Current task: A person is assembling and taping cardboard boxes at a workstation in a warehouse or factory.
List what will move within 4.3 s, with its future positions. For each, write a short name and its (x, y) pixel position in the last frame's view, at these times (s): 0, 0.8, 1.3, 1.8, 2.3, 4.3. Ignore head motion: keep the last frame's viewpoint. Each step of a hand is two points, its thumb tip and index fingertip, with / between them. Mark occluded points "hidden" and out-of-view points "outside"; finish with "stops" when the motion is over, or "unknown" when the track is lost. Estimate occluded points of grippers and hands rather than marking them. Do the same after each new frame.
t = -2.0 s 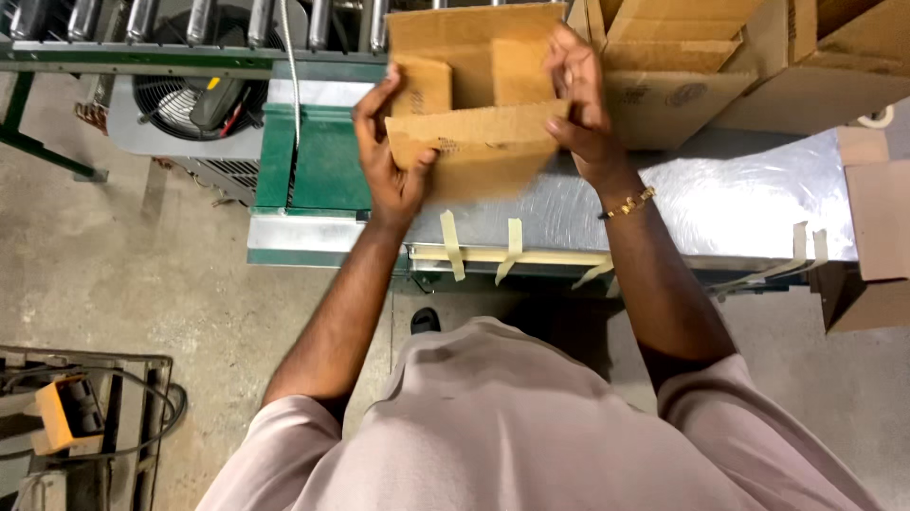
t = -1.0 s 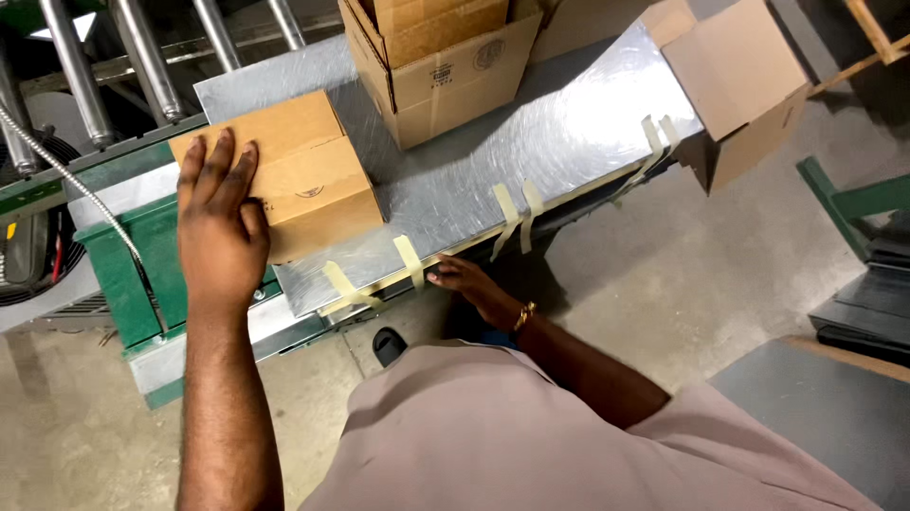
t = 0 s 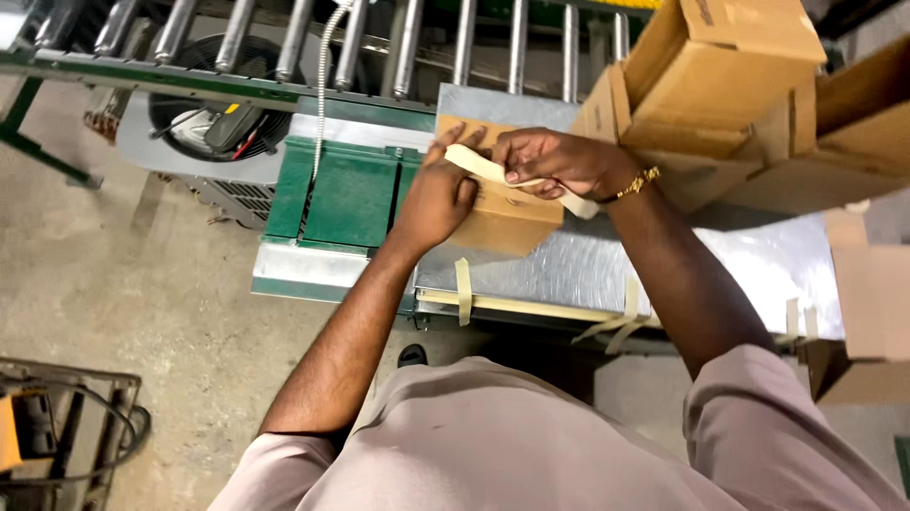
small brown cardboard box: (498, 192) (498, 187) (498, 187) (505, 184) (506, 186) (412, 158)
masking tape strip: (505, 173) (482, 150) (496, 155) (520, 162) (527, 171) hidden
left hand: (469, 181)/(491, 154) (427, 136)/(420, 145) (438, 178)/(401, 156) (486, 174)/(483, 162) (481, 178)/(482, 165) (769, 288)/(770, 270)
right hand: (515, 183)/(504, 173) (513, 160)/(495, 131) (512, 162)/(500, 123) (544, 164)/(538, 133) (557, 181)/(571, 177) outside/(879, 447)

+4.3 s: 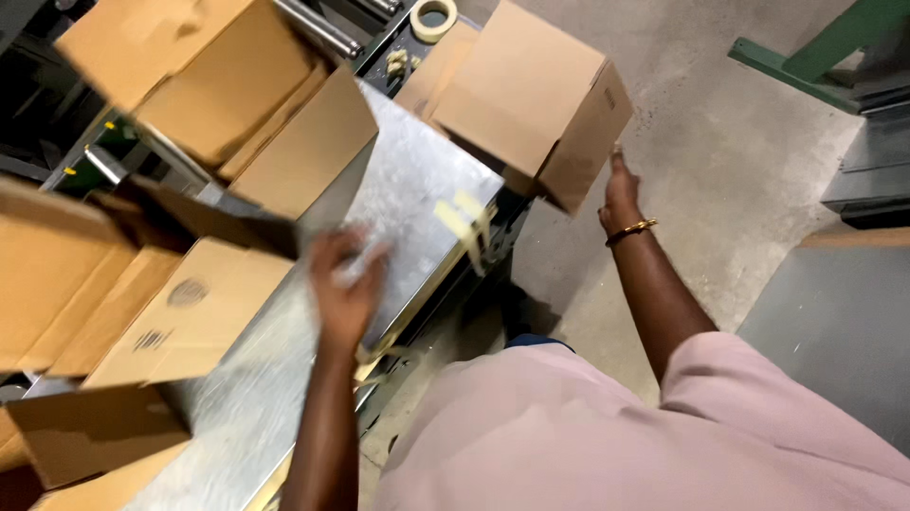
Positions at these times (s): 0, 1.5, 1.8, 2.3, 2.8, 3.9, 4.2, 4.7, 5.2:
larger tan Uline cardboard box: (533, 102) (563, 42) (576, 154) (359, 283) (334, 267) (341, 258) (353, 248) stops
masking tape strip: (355, 371) (355, 371) (355, 371) (355, 371) (355, 371) (355, 371) (355, 371) (352, 375) (373, 492)
left hand: (366, 250)/(345, 241) (599, 198)/(537, 93) (381, 278)/(210, 255) (324, 352)/(235, 312) (197, 320)/(219, 286) (266, 320)/(264, 309) (317, 301)/(295, 302) (367, 394)/(371, 392) outside
right hand: (626, 145)/(631, 171) (684, 79)/(665, 11) (785, 31)/(775, 38) (404, 287)/(380, 196) (448, 270)/(384, 138) (390, 224)/(360, 196) (389, 208)/(369, 200) stops

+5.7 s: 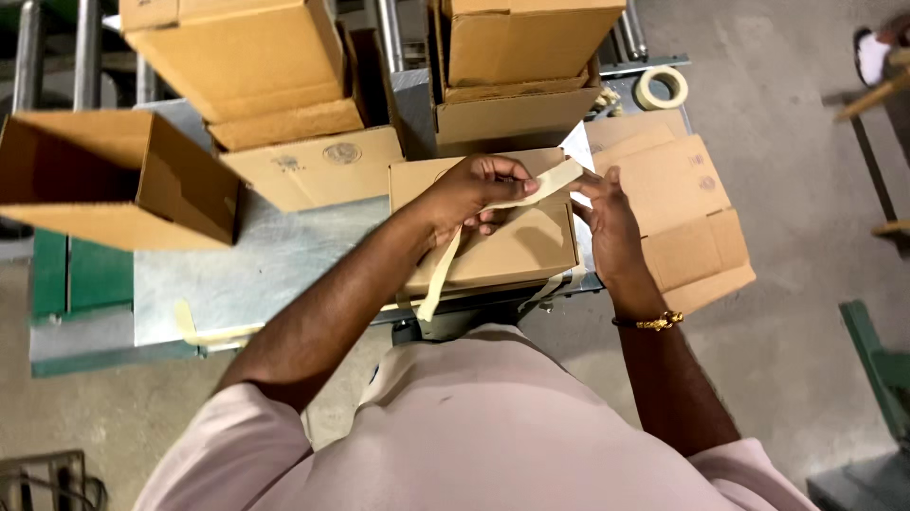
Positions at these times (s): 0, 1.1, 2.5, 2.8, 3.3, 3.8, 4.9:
small brown cardboard box: (121, 177) (121, 177) (121, 177) (121, 177) (121, 177) (121, 177) (131, 161)
larger tan Uline cardboard box: (483, 220) (483, 220) (478, 211) (474, 210) (504, 209) (385, 250) (271, 262)
masking tape strip: (491, 210) (489, 218) (444, 207) (451, 206) (487, 208) hidden hidden
left hand: (532, 194)/(529, 195) (529, 207)/(533, 209) (384, 223)/(387, 224) (407, 224)/(388, 219) (408, 226)/(400, 211) (286, 455)/(255, 328) (86, 219)/(69, 203)
right hand: (618, 167)/(549, 177) (631, 194)/(634, 194) (542, 235)/(545, 174) (542, 235)/(541, 172) (536, 279)/(569, 212) (536, 188)/(527, 158) (283, 300)/(283, 242)

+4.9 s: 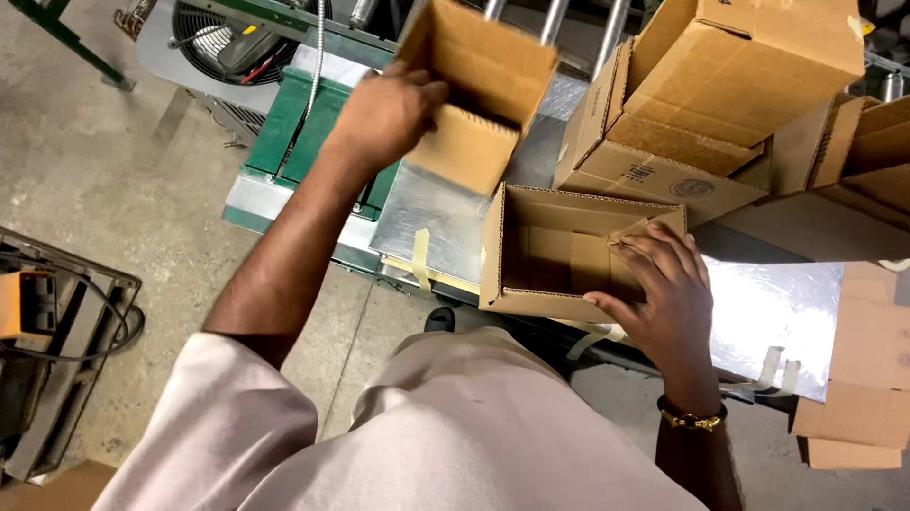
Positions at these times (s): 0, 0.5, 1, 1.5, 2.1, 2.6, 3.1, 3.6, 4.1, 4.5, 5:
small brown cardboard box: (469, 97) (759, 184) (677, 222) (690, 261) (632, 203) (615, 190) (613, 207) (558, 244) (549, 242) (458, 153) (486, 71)
larger tan Uline cardboard box: (580, 255) (622, 313) (619, 312) (502, 249) (607, 315) (590, 307) (586, 311) (589, 268) (562, 265) (471, 189) (486, 121)
left hand: (421, 132)/(424, 112) (600, 255)/(603, 258) (589, 299)/(610, 313) (653, 341)/(644, 357) (650, 310)/(585, 287) (631, 310)/(555, 302) (603, 317)/(556, 304) (553, 306)/(543, 294) (531, 328)/(462, 246) (445, 242)/(392, 175) (451, 161)/(415, 90)
right hand: (584, 297)/(614, 247) (681, 288)/(654, 239) (709, 270)/(674, 232) (720, 249)/(682, 216) (751, 256)/(703, 220) (655, 288)/(649, 272) (623, 346)/(629, 265) (656, 285)/(646, 235) (622, 296)/(614, 273) (506, 255)/(531, 278) (503, 180)/(536, 154)

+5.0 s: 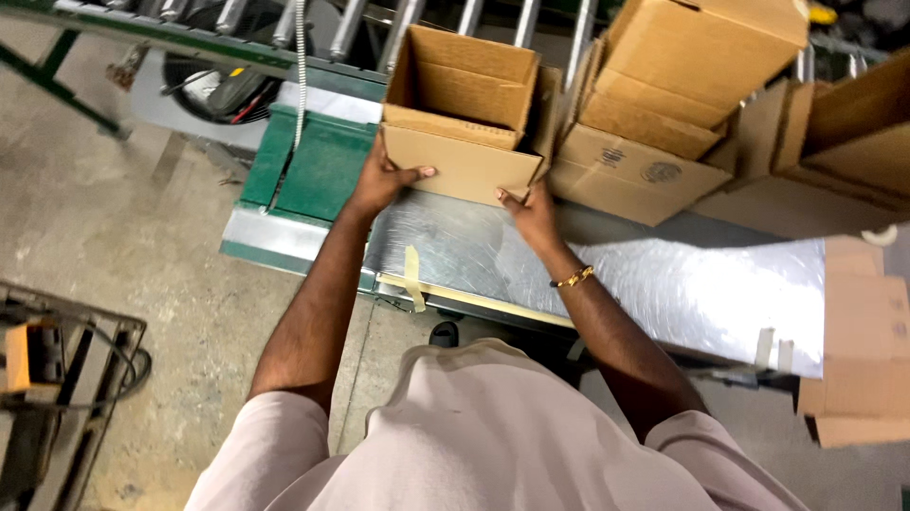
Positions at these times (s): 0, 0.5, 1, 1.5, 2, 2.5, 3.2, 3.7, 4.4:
small brown cardboard box: (462, 88) (426, 76) stops
larger tan Uline cardboard box: (466, 135) (427, 133) stops
small brown cardboard box with round stamp: (863, 355) (863, 355) (863, 355) (871, 332) (863, 325) outside (801, 290) (800, 288) (865, 293)
left hand: (436, 176)/(396, 113) (486, 269)/(468, 246) (880, 376)/(894, 374) (855, 393)/(864, 372) (800, 400)/(805, 367) (781, 375)/(787, 340) (717, 322)/(663, 249) (767, 355)/(726, 257) (780, 347)/(770, 302)
right hand: (488, 189)/(517, 162) (722, 371)/(718, 368) (813, 387)/(805, 398) (864, 379)/(804, 394) (818, 349)/(790, 366) outside (826, 341)/(851, 290) (861, 334)/(866, 270) (818, 396)/(823, 301)

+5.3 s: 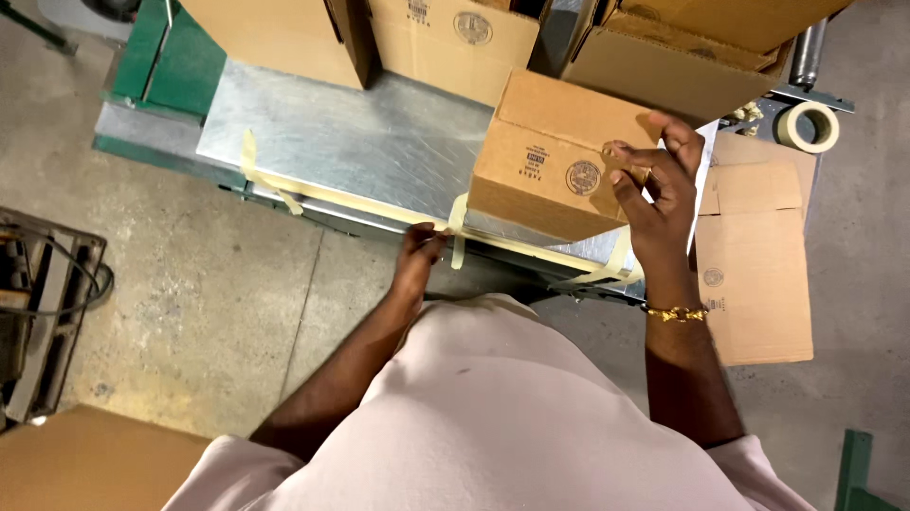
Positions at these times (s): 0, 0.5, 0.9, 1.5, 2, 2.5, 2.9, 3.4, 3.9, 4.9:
small brown cardboard box with round stamp: (566, 159) (568, 165) (567, 173) (563, 167) (567, 180) (558, 173) (558, 173) (558, 173) (558, 173) (549, 169)
masking tape strip: (260, 173) (260, 173) (260, 173) (258, 182) (545, 186) (596, 150) (574, 137) (578, 142) (576, 144) (542, 136)
left hand: (440, 228)/(427, 230) (448, 231)/(449, 248) (297, 225)/(303, 226) (240, 179)/(232, 191) (531, 205)/(538, 204) (631, 151)/(633, 150) (632, 147)/(635, 143) (628, 158)/(637, 151) (632, 158)/(641, 154) (600, 149)/(603, 149)
right hand: (612, 173)/(616, 159) (621, 172)/(624, 163) (620, 172)/(628, 160) (630, 189)/(633, 177) (613, 180)/(609, 161) (770, 182)/(677, 132) (690, 165)/(681, 183) (660, 166)/(659, 165) (656, 172)/(669, 163) (567, 174)/(638, 109)

